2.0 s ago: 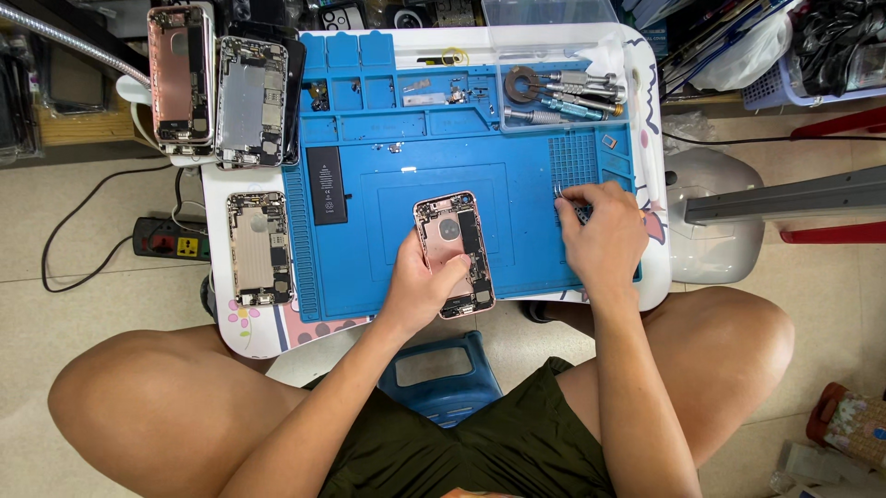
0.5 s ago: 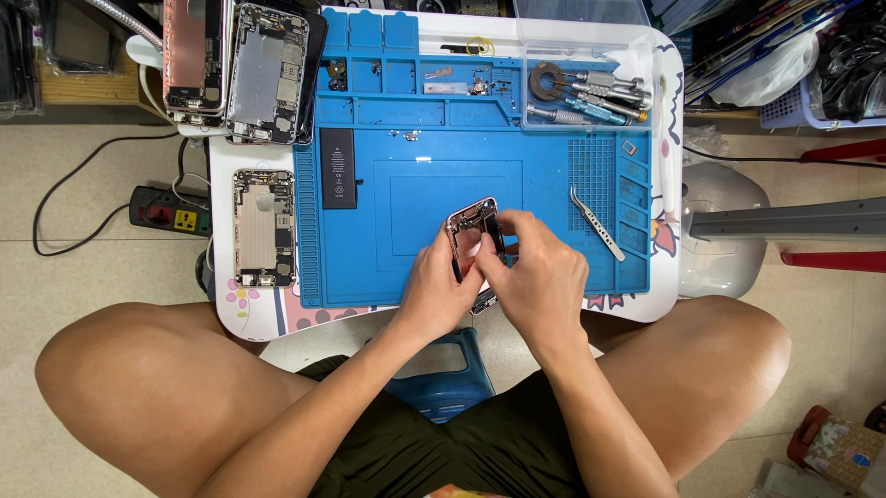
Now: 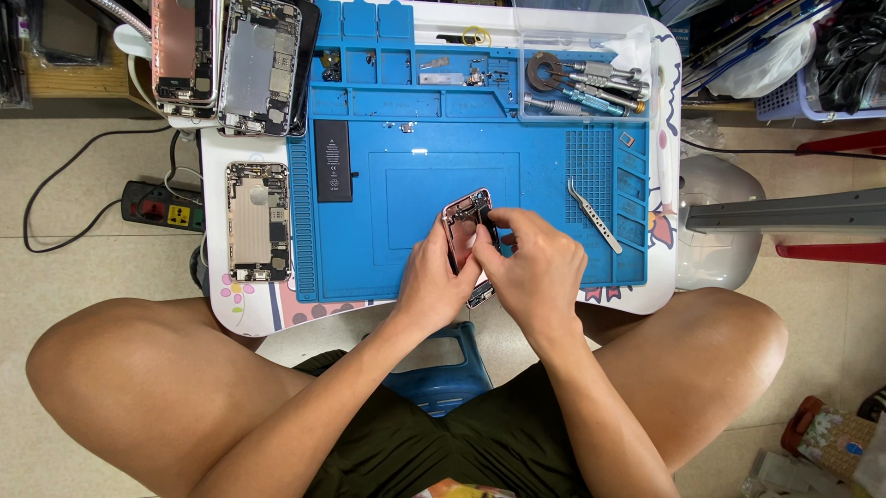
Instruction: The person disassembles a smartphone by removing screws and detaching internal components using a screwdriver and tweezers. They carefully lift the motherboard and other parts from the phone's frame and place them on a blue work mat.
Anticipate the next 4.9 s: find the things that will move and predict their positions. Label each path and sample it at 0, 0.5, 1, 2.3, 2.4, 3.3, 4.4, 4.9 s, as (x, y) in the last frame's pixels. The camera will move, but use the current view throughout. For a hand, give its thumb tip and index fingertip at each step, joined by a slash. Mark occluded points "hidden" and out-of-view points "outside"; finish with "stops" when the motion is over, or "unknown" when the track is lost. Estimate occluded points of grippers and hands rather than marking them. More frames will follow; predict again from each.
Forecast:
rose-gold phone frame: (475, 246) (476, 248) (475, 249) (473, 258) (473, 257) (474, 258) (463, 251) (452, 246)
black L-shaped motherboard: (489, 225) (495, 228) (495, 228) (492, 250) (492, 250) (494, 248) (529, 238) (557, 236)
left hand: (481, 252)/(474, 232) (488, 250)/(472, 245) (489, 251)/(476, 244) (471, 271)/(483, 248) (474, 271)/(487, 247) (483, 271)/(494, 240) (484, 248)/(485, 218) (483, 228)/(480, 220)
right hand: (483, 225)/(491, 217) (486, 227)/(488, 199) (488, 233)/(485, 206) (486, 218)/(488, 219) (483, 218)/(485, 221) (491, 216)/(489, 219) (544, 197)/(552, 197) (578, 200)/(588, 189)

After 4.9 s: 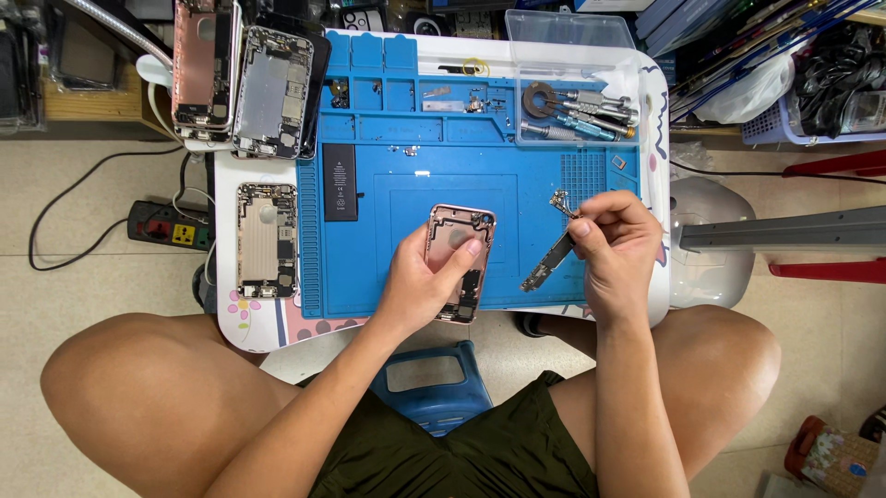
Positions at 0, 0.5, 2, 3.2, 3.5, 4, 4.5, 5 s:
rose-gold phone frame: (455, 263) (447, 267) (438, 261) (433, 259) stops
black L-shaped motherboard: (555, 253) (540, 257) (539, 219) (512, 218) stops
left hand: (485, 245)/(482, 238) (484, 240)/(470, 264) (463, 231)/(458, 246) (446, 244)/(416, 201) (441, 245)/(410, 208) (444, 247)/(408, 210) (442, 245)/(408, 209) (456, 243)/(441, 203)
right hand: (574, 219)/(584, 209) (546, 216)/(556, 216) (554, 194)/(556, 186) (516, 187)/(515, 187) (512, 190)/(514, 188) (516, 210)/(515, 189) (513, 251)/(512, 190) (513, 253)/(511, 189)

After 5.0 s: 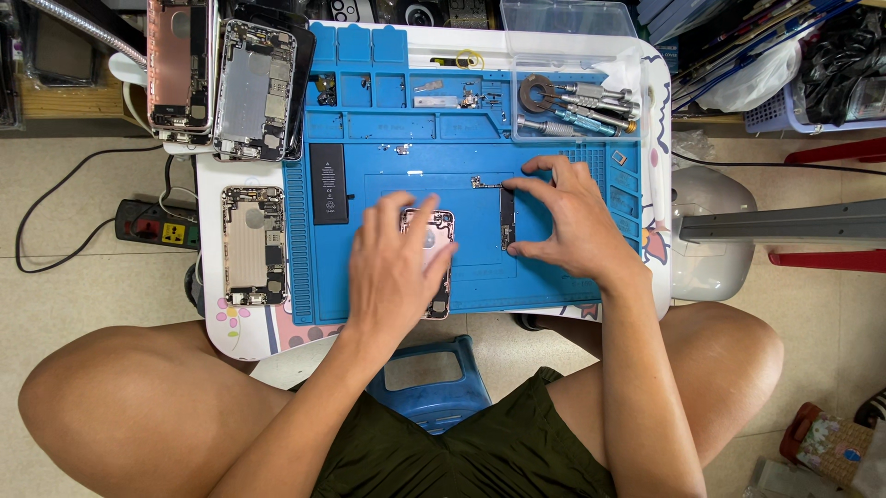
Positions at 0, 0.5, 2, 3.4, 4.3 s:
curved metal tweezers: hidden hidden (612, 242) (571, 236) (549, 243)
left hand: (449, 245)/(433, 203) (501, 272)/(496, 230) (520, 298)/(511, 255) (518, 303)/(511, 256) (515, 300)/(512, 249)
right hand: (509, 253)/(506, 187) (508, 252)/(506, 186) (586, 234)/(589, 225) (543, 221)/(543, 222) (521, 229)/(518, 232)

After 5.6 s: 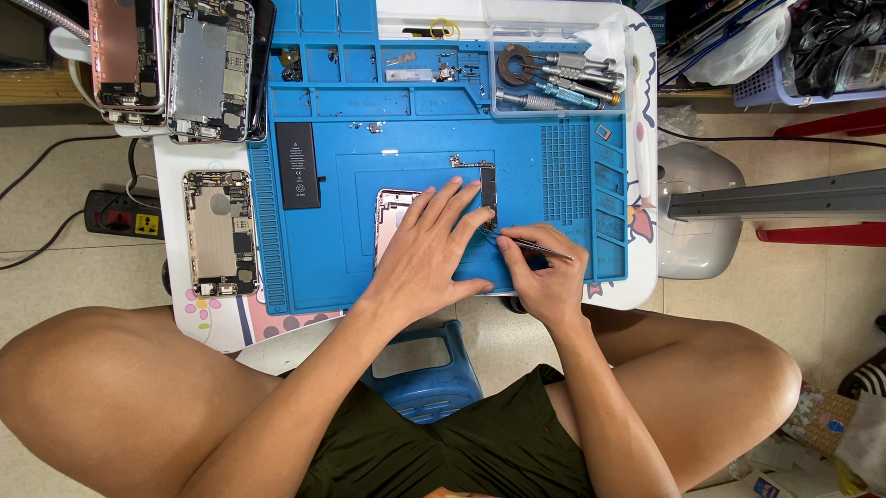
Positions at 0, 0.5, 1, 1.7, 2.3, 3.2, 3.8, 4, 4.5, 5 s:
rose-gold phone frame: (399, 239) (399, 239) (399, 239) (402, 245) (421, 254) (445, 296) (441, 344) (446, 358) (425, 337) (417, 311)
curved metal tweezers: (534, 246) (531, 246) (532, 247) (541, 207) stops
left hand: (492, 290)/(491, 214) (492, 291)/(496, 208) (492, 291)/(497, 207) (436, 292)/(393, 216) (413, 307)/(396, 269) (455, 335)/(422, 335) (474, 399)/(412, 441) (475, 406)/(424, 461) (461, 392)/(390, 408) (443, 374)/(361, 366)
right hand: (502, 232)/(501, 235) (499, 231)/(496, 234) (503, 234)/(501, 236) (517, 213)/(540, 184) (444, 227)/(434, 235) (495, 248)/(498, 290) (486, 271)/(480, 303) (492, 277)/(488, 310) (470, 270)/(461, 291) (490, 257)/(460, 274)

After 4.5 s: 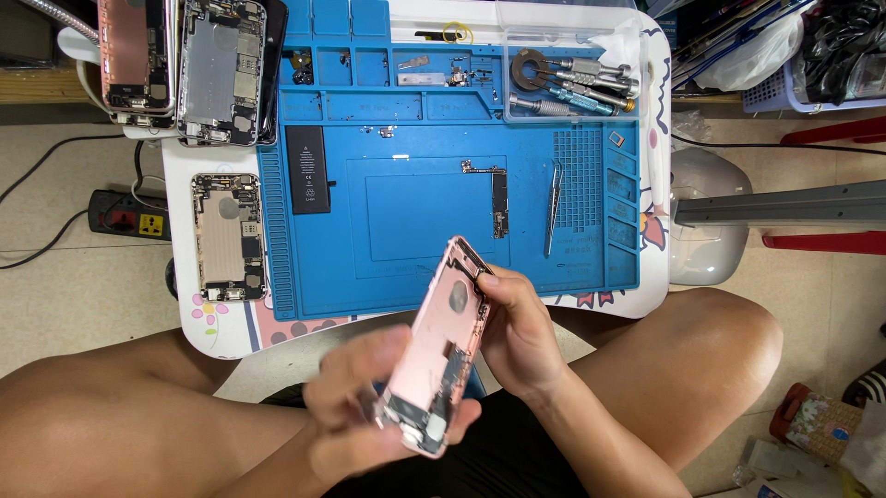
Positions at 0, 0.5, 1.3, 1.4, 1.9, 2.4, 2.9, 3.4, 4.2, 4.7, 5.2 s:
rose-gold phone frame: (438, 346) (429, 318) (387, 210) (383, 201) (425, 196) (440, 195) (433, 185) (436, 190) (435, 191) (436, 182) (446, 193)
gray precision screwdriver: (592, 66) (592, 66) (592, 66) (592, 66) (592, 66) (616, 68) (672, 35) (627, 165) (518, 212) (463, 210) (457, 213)
left hand: (476, 405)/(405, 422) (457, 385)/(375, 377) (433, 224)/(420, 212) (430, 217)/(413, 199) (427, 220)/(417, 231) (432, 221)/(431, 224) (438, 227)/(423, 229) (426, 226)/(413, 231) (413, 211)/(415, 220) (410, 227)/(422, 215) (408, 225)/(417, 216)
right hand: (482, 276)/(473, 298) (501, 263)/(471, 280) (451, 236)/(424, 264) (499, 200)/(474, 229) (602, 85)/(603, 79) (614, 72)/(610, 69) (663, 26)/(657, 28) (638, 155)/(642, 151) (526, 199)/(534, 200) (448, 208)/(461, 205) (443, 210)/(455, 210)

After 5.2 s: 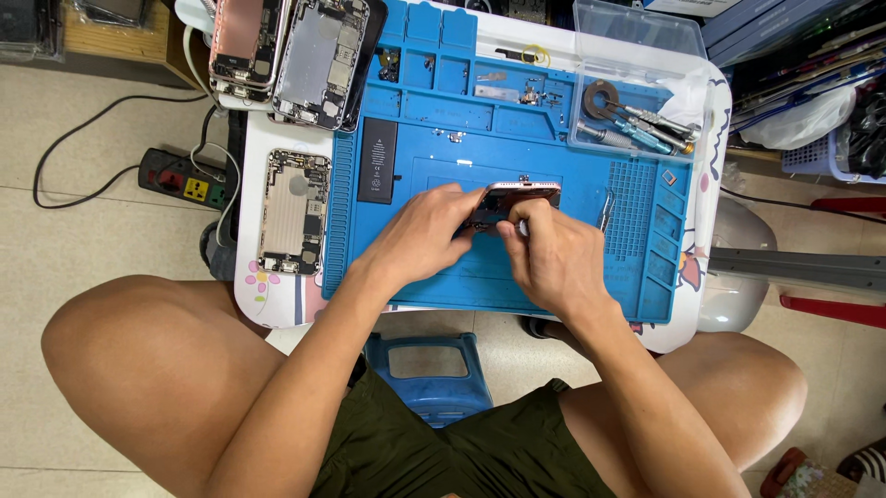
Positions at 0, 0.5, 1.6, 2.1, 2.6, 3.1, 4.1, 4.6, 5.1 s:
rose-gold phone frame: (509, 206) (511, 203) (516, 236) (512, 195) stops
left hand: (468, 231)/(479, 224) (464, 231)/(476, 224) (472, 237)/(492, 233) (464, 228)/(491, 191) (463, 230)/(490, 179) (463, 235)/(492, 179) (460, 232)/(492, 181) (467, 230)/(490, 201) (466, 228)/(490, 203)
right hand: (507, 222)/(516, 224) (508, 218)/(516, 218) (490, 245)/(492, 247) (501, 212)/(509, 204) (497, 210)/(497, 203) (498, 216)/(497, 207) (502, 219)/(490, 203) (493, 220)/(493, 203) (496, 226)/(491, 206)

